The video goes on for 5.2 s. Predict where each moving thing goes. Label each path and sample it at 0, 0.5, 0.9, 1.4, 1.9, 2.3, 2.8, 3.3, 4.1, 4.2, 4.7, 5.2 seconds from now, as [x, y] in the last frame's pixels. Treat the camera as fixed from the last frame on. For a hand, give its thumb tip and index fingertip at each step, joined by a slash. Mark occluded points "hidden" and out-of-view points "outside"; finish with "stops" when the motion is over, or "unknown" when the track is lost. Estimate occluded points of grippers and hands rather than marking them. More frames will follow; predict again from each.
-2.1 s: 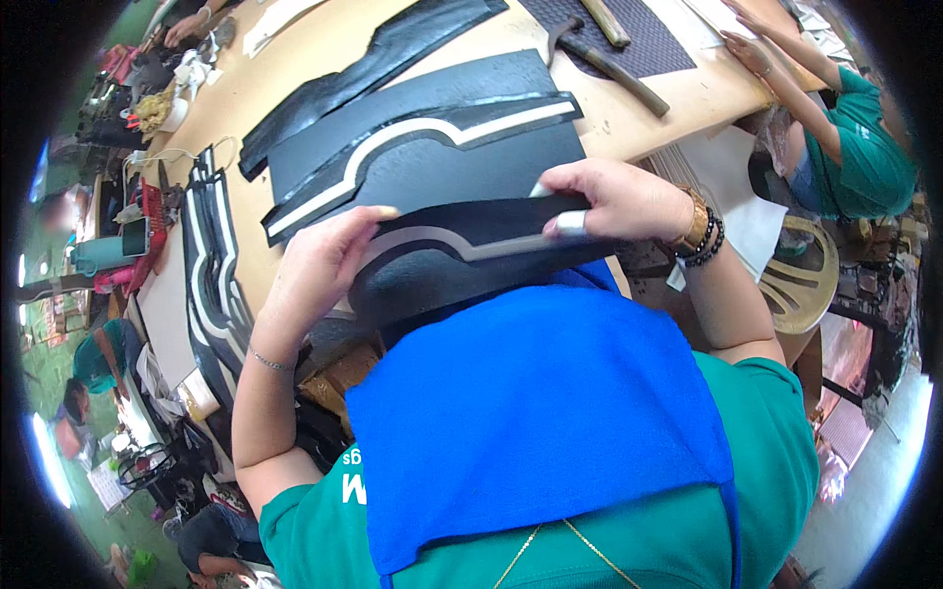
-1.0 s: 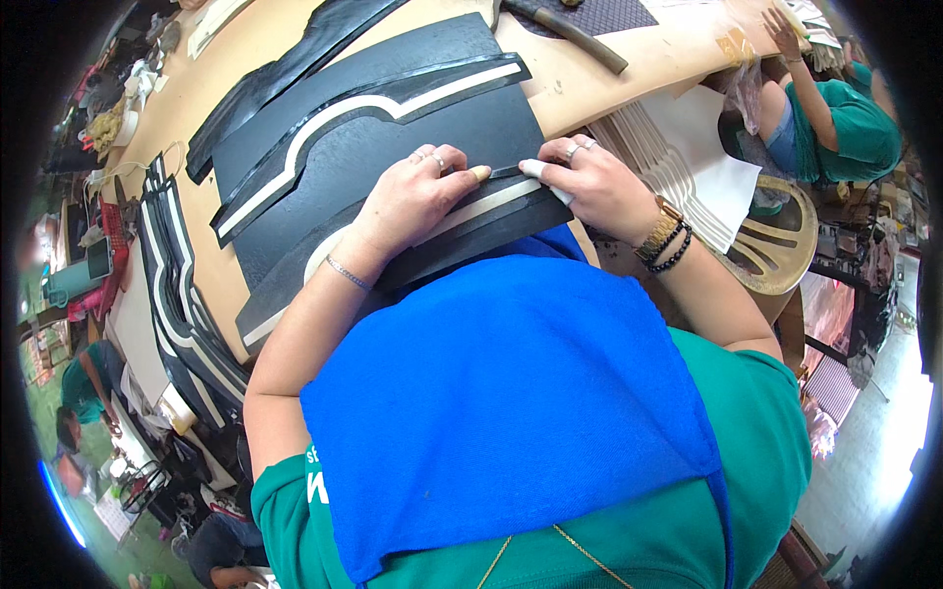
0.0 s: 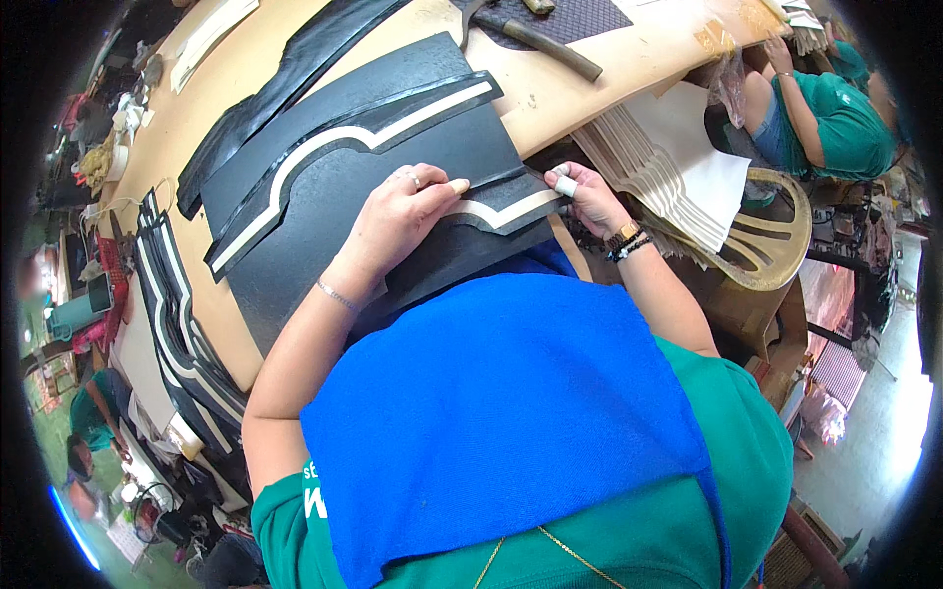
black leather piece with cream arched stripe: [463, 205] [508, 179] [516, 174] [523, 176] [534, 179] [541, 184] [542, 184] [557, 190] [527, 177] [514, 151] [298, 155] [306, 147]
left hand: [457, 199]/[472, 184] [487, 182]/[486, 174] [492, 181]/[494, 172] [501, 180]/[510, 167] [479, 199]/[492, 183] [484, 200]/[502, 185] [438, 234]/[449, 219] [463, 241]/[475, 201] [537, 233]/[554, 168] [492, 236]/[507, 182] [254, 162]/[245, 159] [280, 113]/[277, 96]
right hand: [546, 175]/[550, 178] [546, 184]/[545, 185] [542, 188]/[542, 185] [549, 187]/[547, 184] [548, 189]/[556, 188] [564, 196]/[572, 191] [563, 195]/[571, 193] [573, 196]/[586, 191] [653, 91]/[649, 33] outside [477, 79]/[480, 47] [462, 169]/[458, 151]

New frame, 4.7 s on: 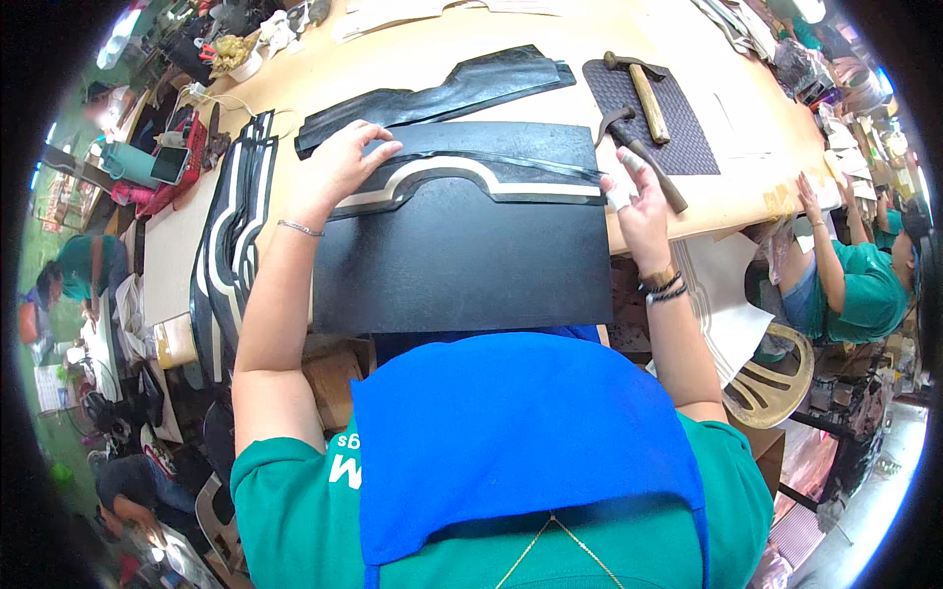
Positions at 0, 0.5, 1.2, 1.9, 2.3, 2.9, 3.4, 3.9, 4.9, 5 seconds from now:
black leather piece with cream arched stripe: [439, 97] [446, 96] [451, 72] [487, 214] [448, 257] [433, 261] [436, 259] [499, 266] [589, 264] [589, 265]
left hand: [401, 146]/[389, 139] [428, 119]/[432, 104] [411, 80]/[406, 85] [420, 208]/[466, 196] [421, 250]/[416, 238] [533, 265]/[551, 254] [539, 267]/[562, 258] [518, 257]/[537, 252] [587, 259]/[596, 251] [580, 258]/[590, 251]
right hand: [604, 178]/[614, 154] [563, 243]/[567, 227] [561, 241]/[564, 231] [525, 274]/[533, 193] [580, 277]/[578, 264] [586, 270]/[579, 258] [611, 266]/[614, 257] [606, 260]/[602, 265] [603, 286]/[601, 288] [604, 289]/[602, 289]

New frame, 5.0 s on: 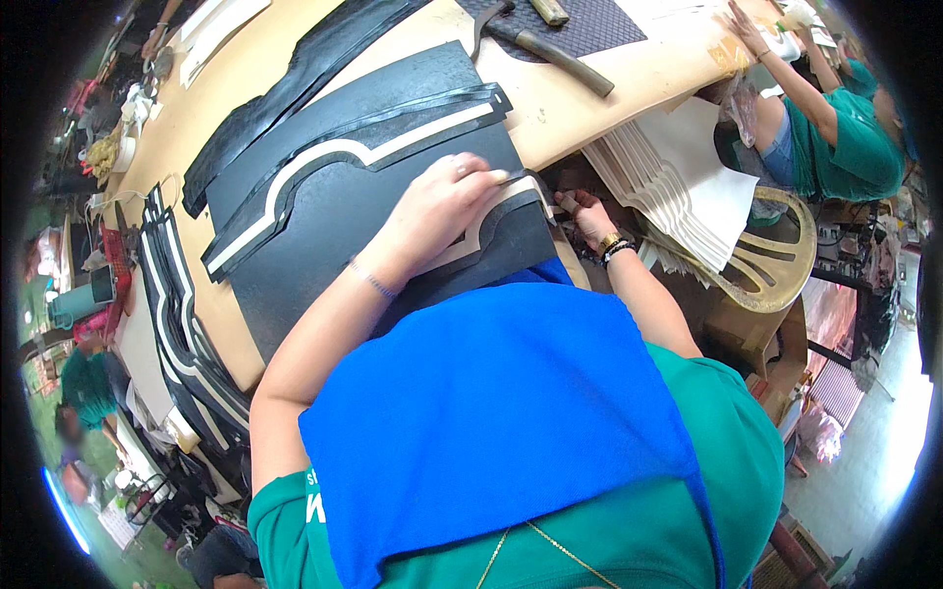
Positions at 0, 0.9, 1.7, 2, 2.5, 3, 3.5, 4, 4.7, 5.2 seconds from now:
black leather piece with cream arched stripe: [522, 184] [535, 190] [557, 198] [557, 198] [594, 218] [573, 203] [325, 123] [322, 169] [346, 184] [346, 184]
dark-handled hammer with curved claw: [548, 52] [548, 52] [548, 52] [548, 52] [548, 52] [548, 52] [548, 52] [544, 37] [398, 129] [311, 161]
left hand: [493, 192]/[503, 179] [476, 214]/[487, 199] [452, 230]/[461, 215] [443, 234]/[455, 220] [522, 229]/[528, 180] [555, 267]/[571, 193] [251, 207]/[243, 192] [269, 189]/[258, 186] [321, 220]/[273, 189] unknown
right hand: [556, 197]/[555, 198] [560, 200]/[563, 204] [586, 212]/[593, 211] [581, 210]/[591, 212] [625, 237]/[637, 232] [619, 193]/[608, 159] [585, 33]/[573, 21] [565, 54]/[580, 42] [440, 161]/[448, 137] [367, 168]/[385, 145]

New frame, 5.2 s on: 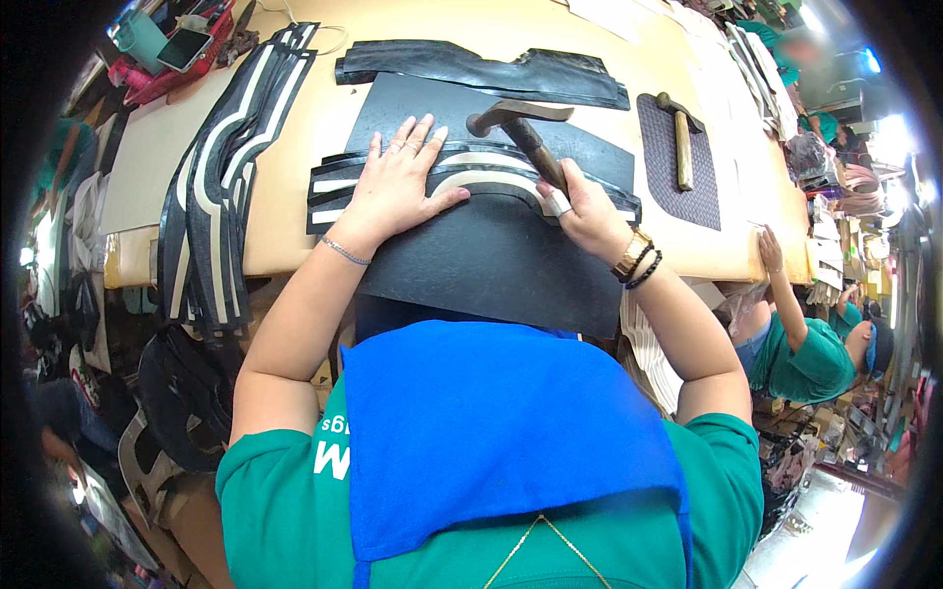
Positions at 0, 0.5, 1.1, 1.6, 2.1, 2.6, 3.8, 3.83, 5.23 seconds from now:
black leather piece with cream arched stripe: [477, 158] [477, 158] [472, 159] [253, 72] hidden hidden hidden hidden hidden
black leather piece with cream arched stripe: [477, 147] [477, 147] [496, 150] [249, 62] hidden hidden hidden hidden hidden
black leather piece with cream arched stripe: [477, 178] [477, 178] [472, 180] [277, 81] hidden hidden hidden hidden hidden
black leather piece with cream arched stripe: [492, 75] [492, 75] [492, 75] [492, 75] [492, 75] [497, 75] [491, 89] [479, 108] [464, 228]
dark-handled hammer with curved claw: [536, 152] [534, 168] [538, 183] [673, 205] [697, 230] stops
right hand: [538, 188]/[553, 183] [543, 206]/[555, 197] [546, 218]/[560, 209] [676, 226]/[688, 217] [548, 243]/[564, 215] [549, 243]/[562, 219] [605, 122]/[607, 113] [611, 133]/[613, 125] [602, 274]/[593, 260]

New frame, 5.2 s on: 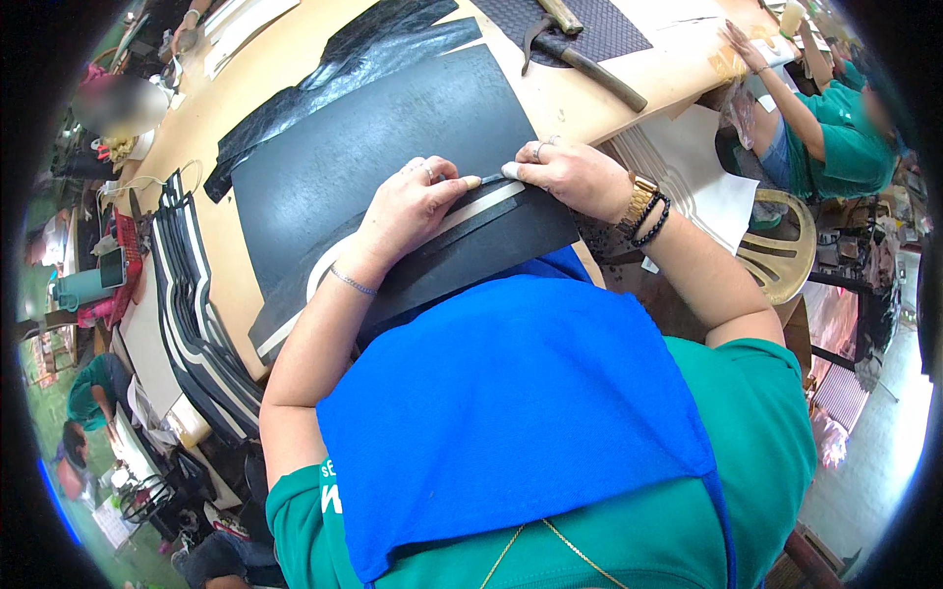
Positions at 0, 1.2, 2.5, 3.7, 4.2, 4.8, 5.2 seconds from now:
black leather piece with cream arched stripe: [361, 240] [494, 200] [546, 190] [579, 200] [590, 203] [567, 185] [346, 84]
left hand: [452, 197]/[478, 183] [503, 192]/[513, 182] [515, 197]/[522, 183] [482, 228]/[493, 212] [502, 241]/[513, 201] [579, 229]/[589, 161] [325, 135]/[313, 122]
right hand: [533, 179]/[513, 172] [572, 189]/[575, 194] [573, 201]/[575, 203] [603, 208]/[608, 205] [624, 215]/[631, 213] [637, 159]/[630, 131] [630, 10]/outside

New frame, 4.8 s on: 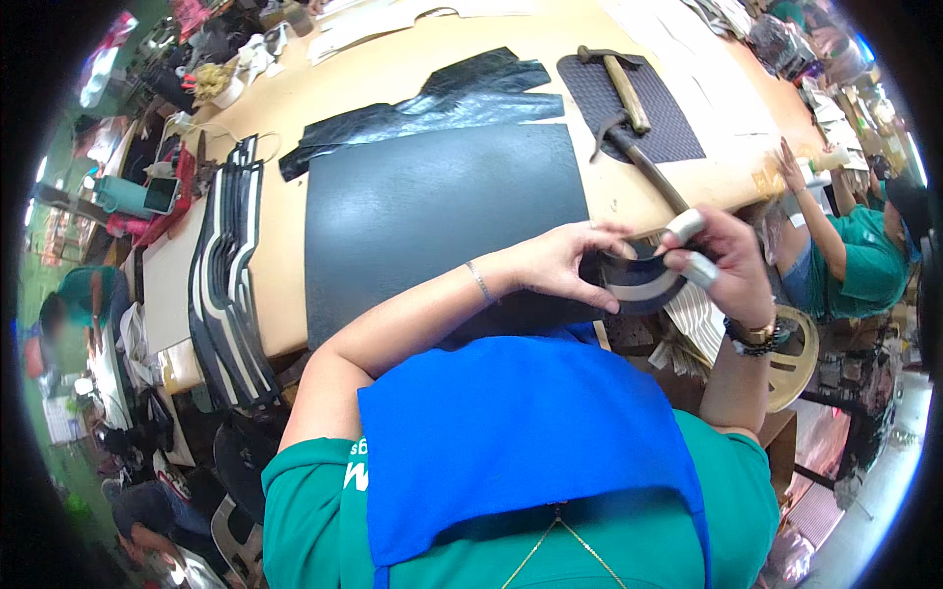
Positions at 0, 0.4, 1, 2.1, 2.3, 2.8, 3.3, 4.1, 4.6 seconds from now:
black leather piece with cream arched stripe: [611, 268] [467, 127] [416, 179] stops
black leather piece with cream arched stripe: [424, 115] [424, 115] [429, 117] [494, 151] [474, 249] [488, 259] [427, 284] [420, 279] [486, 275]
left hand: [608, 309]/[631, 253] [426, 161]/[416, 145] [371, 142]/[387, 120] [396, 159]/[409, 151] [404, 255]/[403, 251] [467, 254]/[463, 244] [519, 268]/[532, 254] [515, 268]/[537, 262] [514, 265]/[530, 258]
right hand: [672, 259]/[673, 235] [699, 129]/[691, 113] [531, 234]/[539, 209] [597, 500]/[559, 479] [641, 576]/[603, 567] [614, 262]/[617, 247] [577, 266]/[568, 253] [616, 272]/[611, 255] [598, 262]/[599, 269]

